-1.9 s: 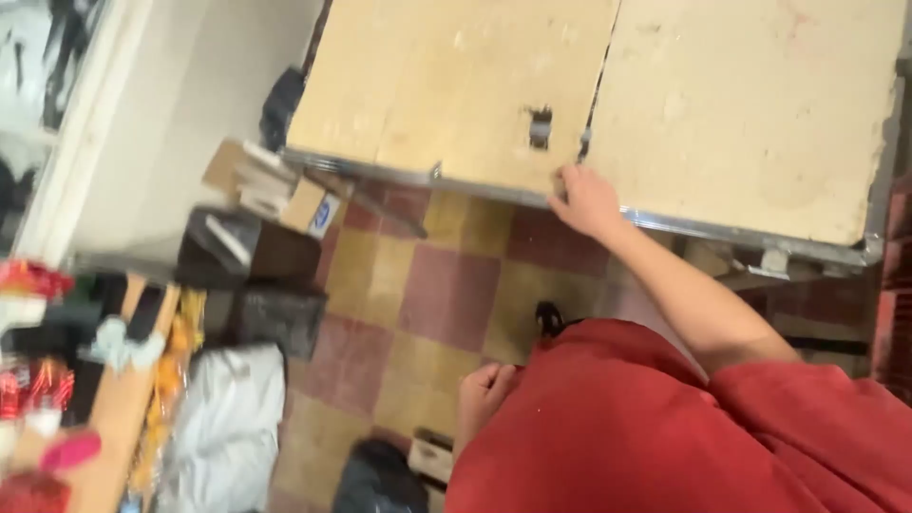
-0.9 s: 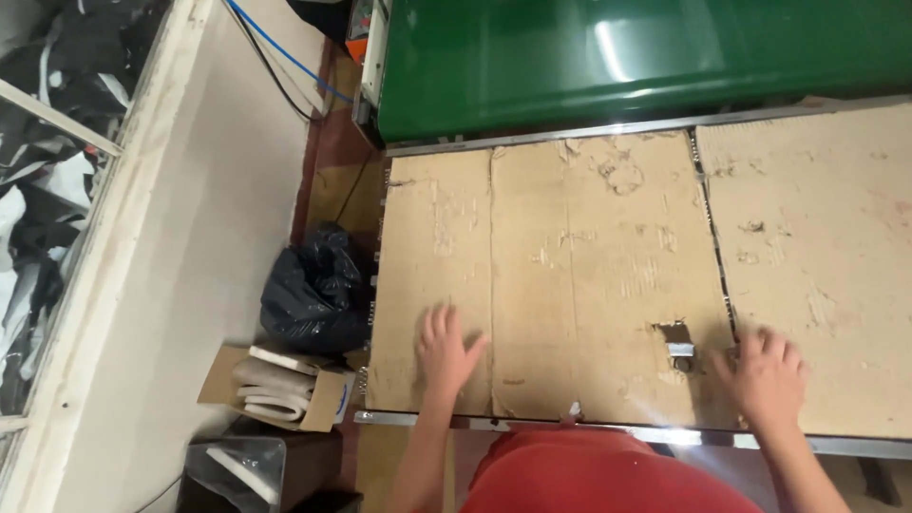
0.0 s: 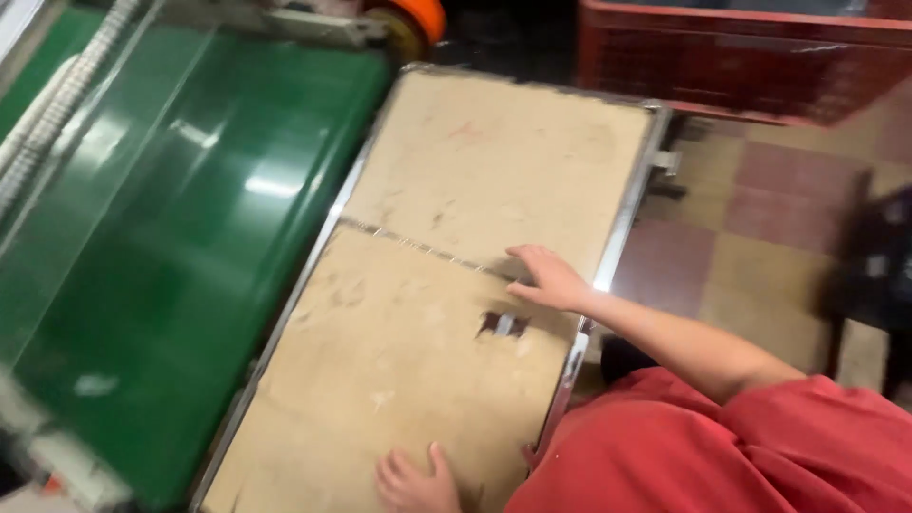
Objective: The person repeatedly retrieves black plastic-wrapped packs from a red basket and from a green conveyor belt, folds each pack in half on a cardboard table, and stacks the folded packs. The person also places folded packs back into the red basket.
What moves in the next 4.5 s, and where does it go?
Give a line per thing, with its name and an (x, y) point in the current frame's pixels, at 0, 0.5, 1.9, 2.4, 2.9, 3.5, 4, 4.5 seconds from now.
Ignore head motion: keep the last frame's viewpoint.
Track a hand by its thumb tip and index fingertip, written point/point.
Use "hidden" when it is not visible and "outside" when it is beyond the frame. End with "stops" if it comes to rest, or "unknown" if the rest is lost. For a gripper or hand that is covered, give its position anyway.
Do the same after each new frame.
folded black plastic pack: hidden outside outside (790, 35) (783, 51) (796, 23) outside outside
left hand: (432, 443)/(395, 452) (570, 266)/(545, 253) outside (777, 12)/outside (773, 5)/(723, 24) outside outside outside
right hand: (510, 287)/(509, 252) outside (791, 2)/outside (798, 22)/(788, 12) (793, 15)/outside (837, 7)/outside outside outside

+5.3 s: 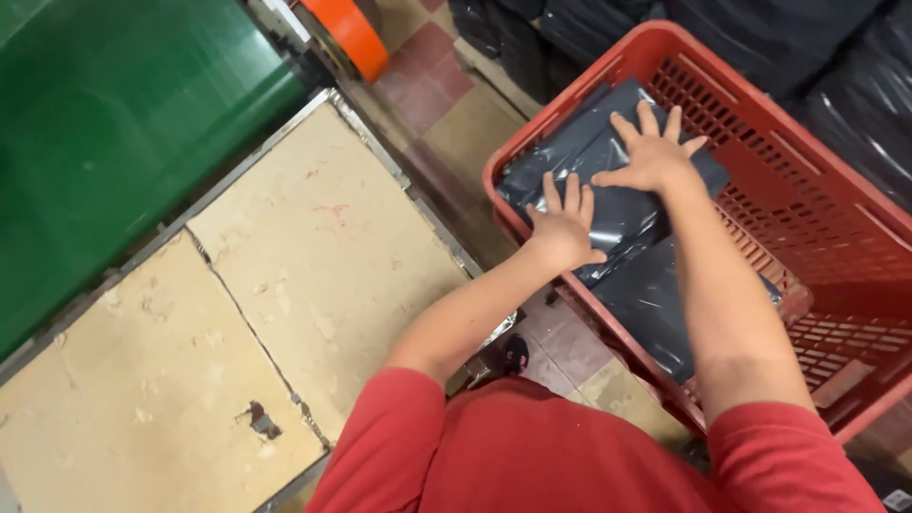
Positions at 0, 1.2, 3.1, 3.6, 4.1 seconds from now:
left hand: (602, 257)/(584, 192) (303, 453)/(307, 428) (201, 460)/(190, 450) (196, 466)/(182, 454) (188, 473)/(180, 465)
right hand: (590, 185)/(614, 119) (392, 272)/(384, 250) unknown

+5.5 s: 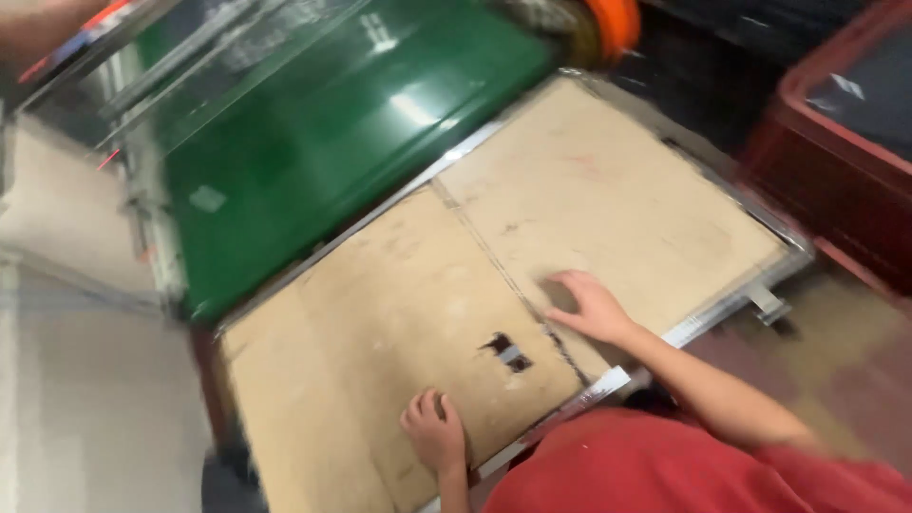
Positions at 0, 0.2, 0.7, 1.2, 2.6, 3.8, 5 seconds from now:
left hand: (440, 397)/(434, 393) (471, 373)/(469, 368) (744, 306)/(745, 308) outside outside/(884, 68) outside outside
right hand: (547, 314)/(550, 280) (678, 270)/(682, 251) outside outside outside outside outside

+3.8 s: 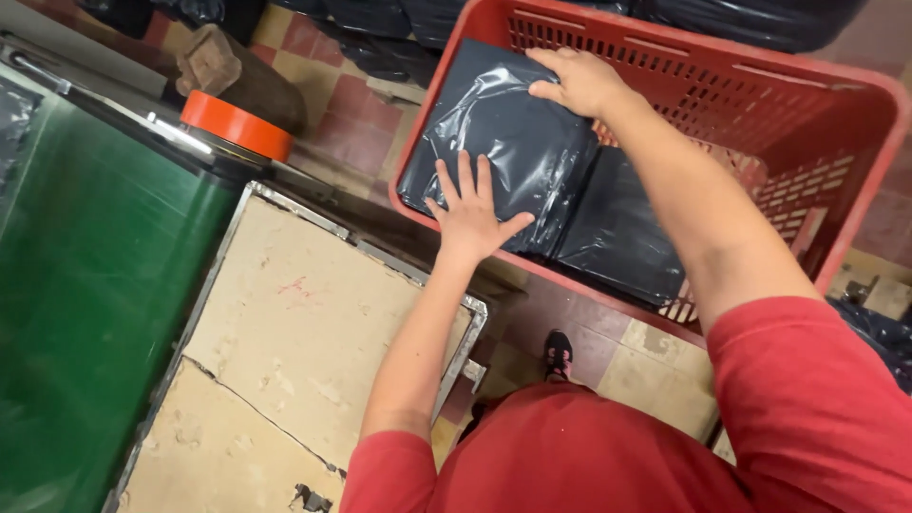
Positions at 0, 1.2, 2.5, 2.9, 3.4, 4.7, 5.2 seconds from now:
left hand: (534, 215)/(481, 158) (563, 311)/(561, 272) (551, 313)/(551, 291) (389, 447)/(378, 427) outside outside outside
right hand: (534, 89)/(532, 51) (655, 226)/(691, 232) (628, 248)/(675, 235) (463, 317)/(476, 280) (301, 473)/(295, 437) (307, 483)/(294, 438) (307, 484)/(296, 435)

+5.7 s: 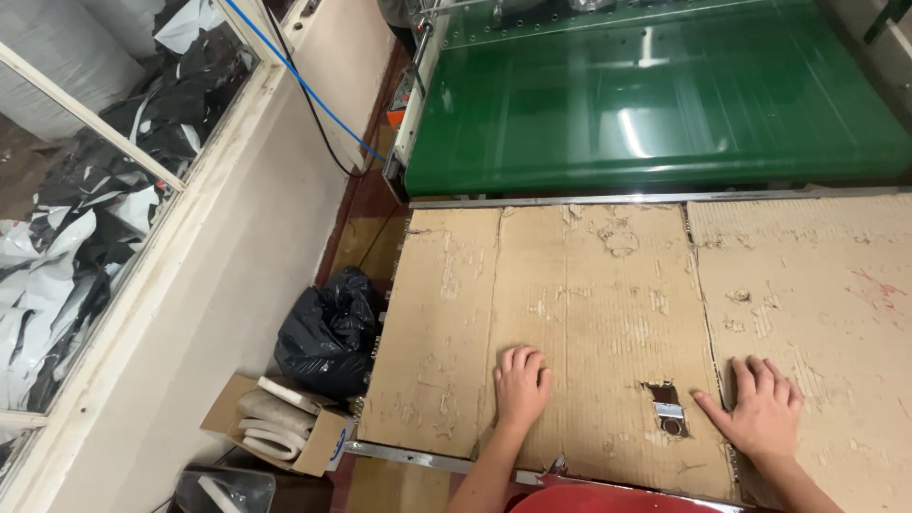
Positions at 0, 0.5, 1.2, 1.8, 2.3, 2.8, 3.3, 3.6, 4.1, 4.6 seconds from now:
left hand: (544, 370)/(543, 364) (547, 370)/(547, 364) (548, 315)/(549, 310) (555, 343)/(544, 352) (560, 343)/(555, 356) (556, 328)/(548, 334) (561, 330)/(550, 336) (562, 329)/(550, 336) (560, 326)/(548, 339) (553, 303)/(554, 309)
right hand: (695, 396)/(735, 362) (698, 397)/(740, 362) (701, 396)/(739, 359) (701, 391)/(738, 357) (709, 352)/(731, 347) (695, 339)/(711, 332) (694, 338)/(710, 330) (693, 338)/(710, 330) (696, 335)/(710, 332) (711, 308)/(717, 308)

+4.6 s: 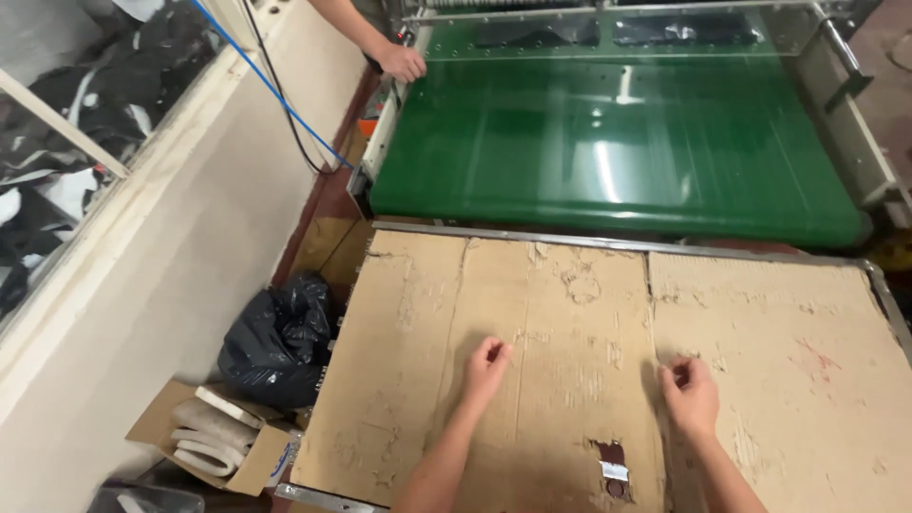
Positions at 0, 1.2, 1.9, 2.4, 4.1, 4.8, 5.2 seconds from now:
flat stack of black plastic bags: (534, 31) (534, 31) hidden hidden (513, 330) (516, 310) (515, 323)
left hand: (508, 349)/(508, 355) (514, 360)/(502, 366) (503, 305)/(506, 314) (512, 244)/(518, 258) (459, 343)/(446, 320) (395, 395)/(393, 408) (408, 409)/(393, 395)
right hand: (662, 368)/(668, 367) (644, 372)/(666, 359) (670, 321)/(683, 320) (706, 272)/(700, 282) (595, 432)/(597, 421) (600, 400)/(613, 404) (603, 407)/(621, 405)

